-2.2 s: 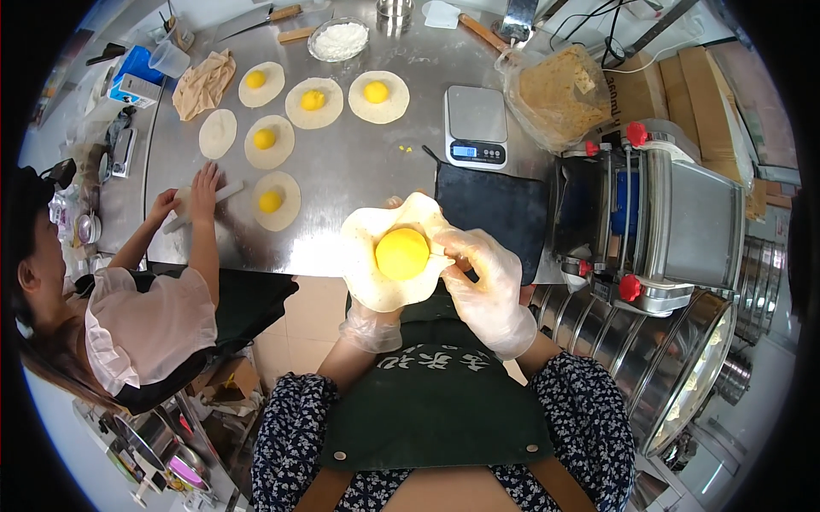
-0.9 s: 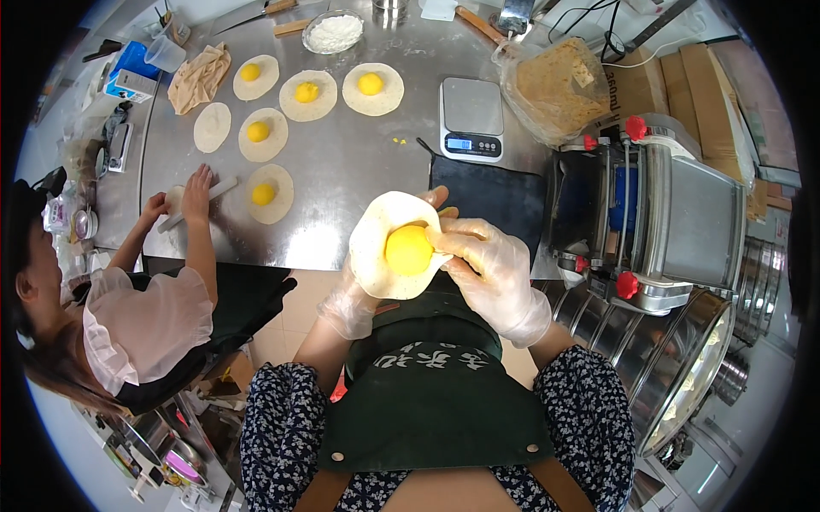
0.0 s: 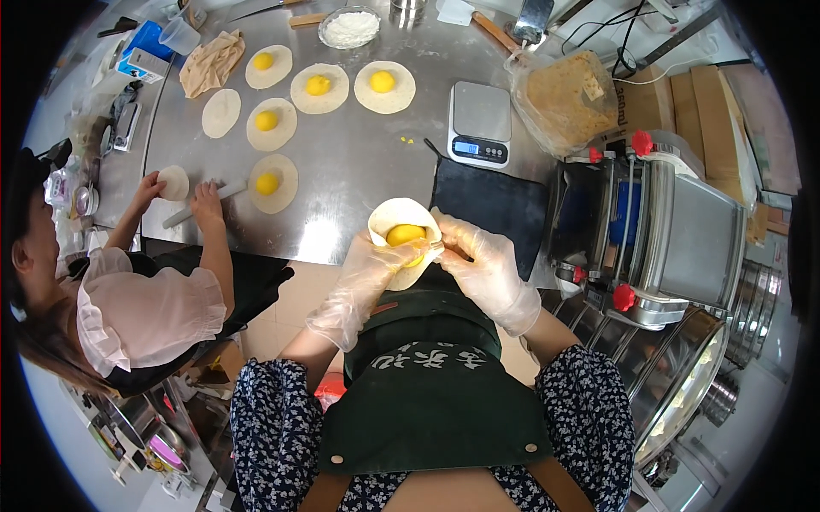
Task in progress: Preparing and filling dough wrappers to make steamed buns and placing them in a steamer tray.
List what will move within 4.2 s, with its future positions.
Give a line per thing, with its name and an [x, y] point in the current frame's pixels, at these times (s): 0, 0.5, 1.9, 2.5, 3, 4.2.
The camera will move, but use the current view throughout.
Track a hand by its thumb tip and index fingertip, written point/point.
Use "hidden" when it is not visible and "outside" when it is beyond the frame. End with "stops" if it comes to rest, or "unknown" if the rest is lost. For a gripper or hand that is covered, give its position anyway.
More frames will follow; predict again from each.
dough wrapper with yellow filling (bun): [405, 236] [406, 235] [405, 226] [400, 227] [411, 231] [417, 211]
left hand: [425, 244]/[418, 223] [420, 241]/[416, 224] [402, 253]/[412, 205] [407, 224]/[412, 196] [413, 230]/[427, 205] [415, 219]/[418, 178]
right hand: [435, 251]/[432, 223] [431, 249]/[431, 228] [431, 242]/[433, 228] [415, 248]/[419, 221] [423, 248]/[425, 228] [429, 232]/[434, 214]

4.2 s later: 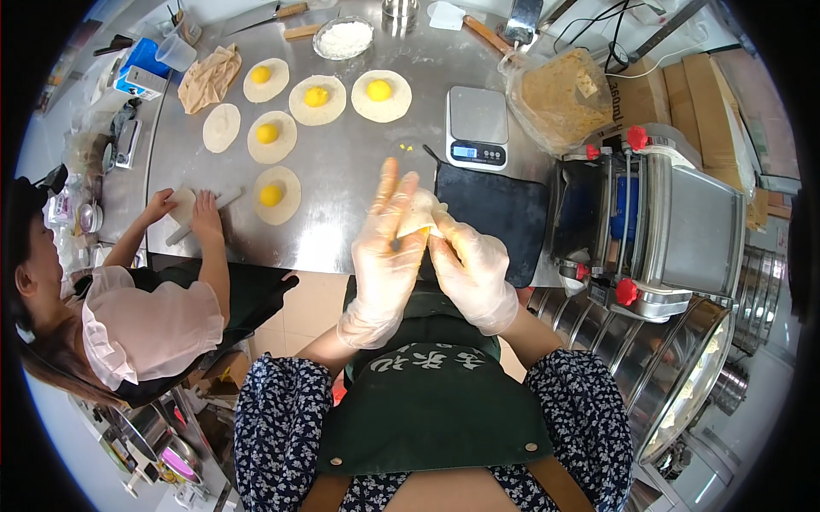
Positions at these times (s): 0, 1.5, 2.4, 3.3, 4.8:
dough wrapper with yellow filling (bun): [419, 218] [433, 231] [449, 248] [476, 257] [383, 235]
left hand: [418, 226]/[418, 185] [435, 238]/[433, 200] [429, 194]/[470, 220] [436, 224]/[485, 226] [353, 233]/[357, 204]
right hand: [431, 237]/[435, 220] [438, 238]/[443, 223] [464, 275]/[464, 253] [485, 271]/[488, 241] [382, 256]/[397, 211]

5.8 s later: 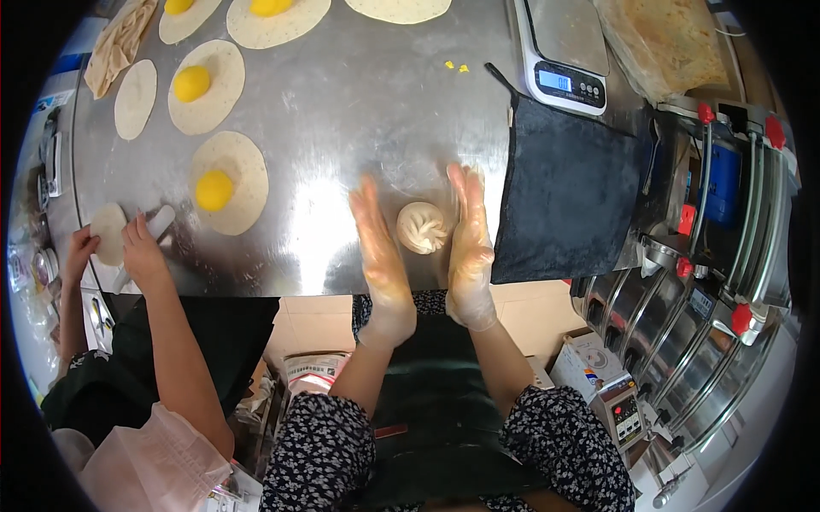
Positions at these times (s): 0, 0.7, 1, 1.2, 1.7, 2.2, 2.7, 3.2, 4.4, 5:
left hand: [383, 277]/[366, 189] [410, 248]/[377, 196] [418, 242]/[383, 195] [408, 238]/[373, 194] [401, 246]/[366, 201] [390, 251]/[364, 192] [392, 274]/[379, 196] [353, 244]/[321, 208] [454, 264]/[390, 221] [447, 253]/[442, 243]
right hand: [490, 259]/[457, 168] [468, 246]/[474, 199] [457, 266]/[453, 230] [459, 263]/[455, 227] [421, 251]/[435, 236] [439, 258]/[458, 197] [494, 253]/[460, 176] [484, 147]/[498, 125] [485, 223]/[484, 193] [463, 261]/[460, 247]

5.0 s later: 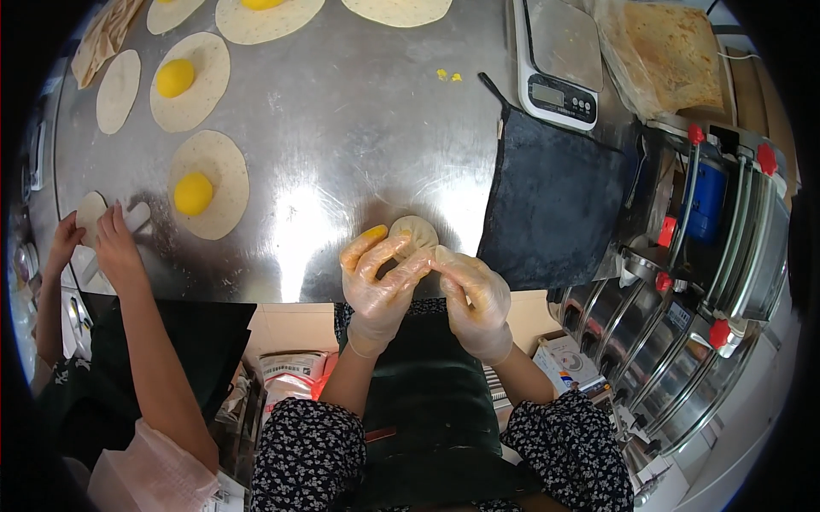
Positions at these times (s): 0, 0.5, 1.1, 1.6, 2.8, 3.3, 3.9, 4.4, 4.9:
dough wrapper with yellow filling (bun): [414, 238] [414, 238] [463, 251] [716, 405] [726, 340] hidden hidden hidden hidden
dough wrapper with yellow filling (bun): [205, 187] [205, 187] [205, 187] [205, 187] [205, 187] [205, 187] [220, 183] [217, 186] [265, 276]
left hand: [430, 264]/[425, 255] [369, 256]/[347, 231] [374, 228]/[371, 204] [471, 165]/[461, 150] [363, 212]/[352, 190] [361, 239]/[353, 237] [214, 205]/[211, 210] [216, 196]/[217, 202] [233, 218]/[275, 183]
right hand: [446, 273]/[444, 261] [452, 267]/[469, 228] [455, 280]/[461, 233] [708, 403]/[720, 395] [727, 342]/[725, 335] [656, 433]/[670, 399] [249, 139]/[257, 121] [238, 142]/[246, 131] [331, 206]/[334, 181]

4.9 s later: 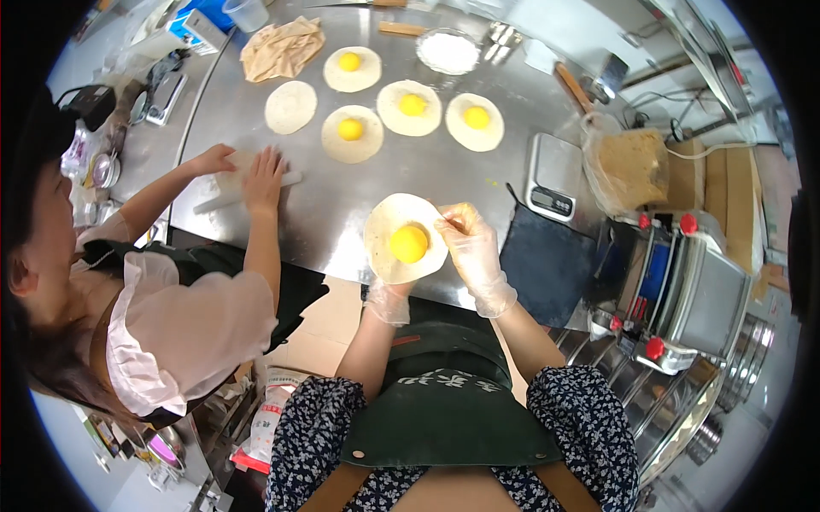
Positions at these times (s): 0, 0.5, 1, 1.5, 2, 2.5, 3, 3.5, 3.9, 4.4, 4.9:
dough wrapper with yellow filling (bun): [406, 239] [492, 263] [507, 278] [524, 283] [525, 300] [525, 307] [523, 300] [526, 304] [527, 304] [522, 301] [521, 302]
left hand: [374, 218]/[401, 209] [522, 266]/[512, 230] [529, 275]/[526, 253] [545, 276]/[546, 248] [541, 288]/[535, 263] [545, 293]/[544, 265] [503, 279]/[516, 256] [529, 312]/[516, 276] stops
right hand: [437, 223]/[441, 214] [440, 304]/[455, 222] [530, 281]/[550, 254] [533, 302]/[545, 301] [531, 306]/[549, 294] [533, 316]/[550, 307] [538, 312]/[553, 301] [536, 316]/[547, 299] [533, 317]/[553, 299] [531, 313]/[540, 298] [528, 317]/[535, 304]

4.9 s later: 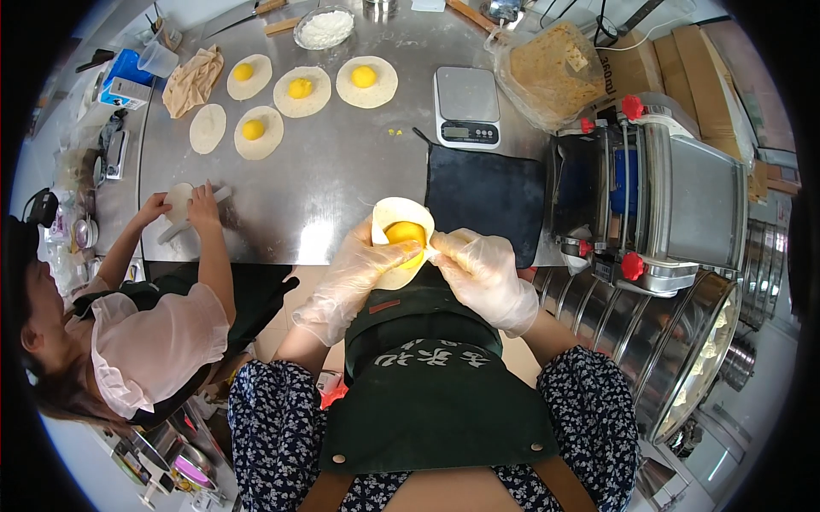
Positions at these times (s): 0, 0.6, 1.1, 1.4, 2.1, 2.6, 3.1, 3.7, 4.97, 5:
dough wrapper with yellow filling (bun): [404, 238] [405, 241] [406, 241] [412, 244] [394, 240] [401, 242] [409, 233] [405, 235] [425, 229] [426, 229]
left hand: [422, 246]/[414, 215] [423, 242]/[426, 216] [414, 248]/[425, 217] [417, 253]/[426, 225] [407, 235]/[412, 208] [412, 236]/[425, 212] [402, 225]/[407, 200] [415, 241]/[408, 202] [421, 231]/[426, 201] [421, 231]/[428, 201]
right hand: [434, 256]/[431, 239] [429, 260]/[430, 234] [430, 260]/[431, 242] [428, 263]/[432, 230] [422, 258]/[422, 239] [426, 262]/[423, 241] [430, 251]/[436, 240] [423, 256]/[426, 232] [431, 246]/[437, 221] [431, 244]/[437, 220]

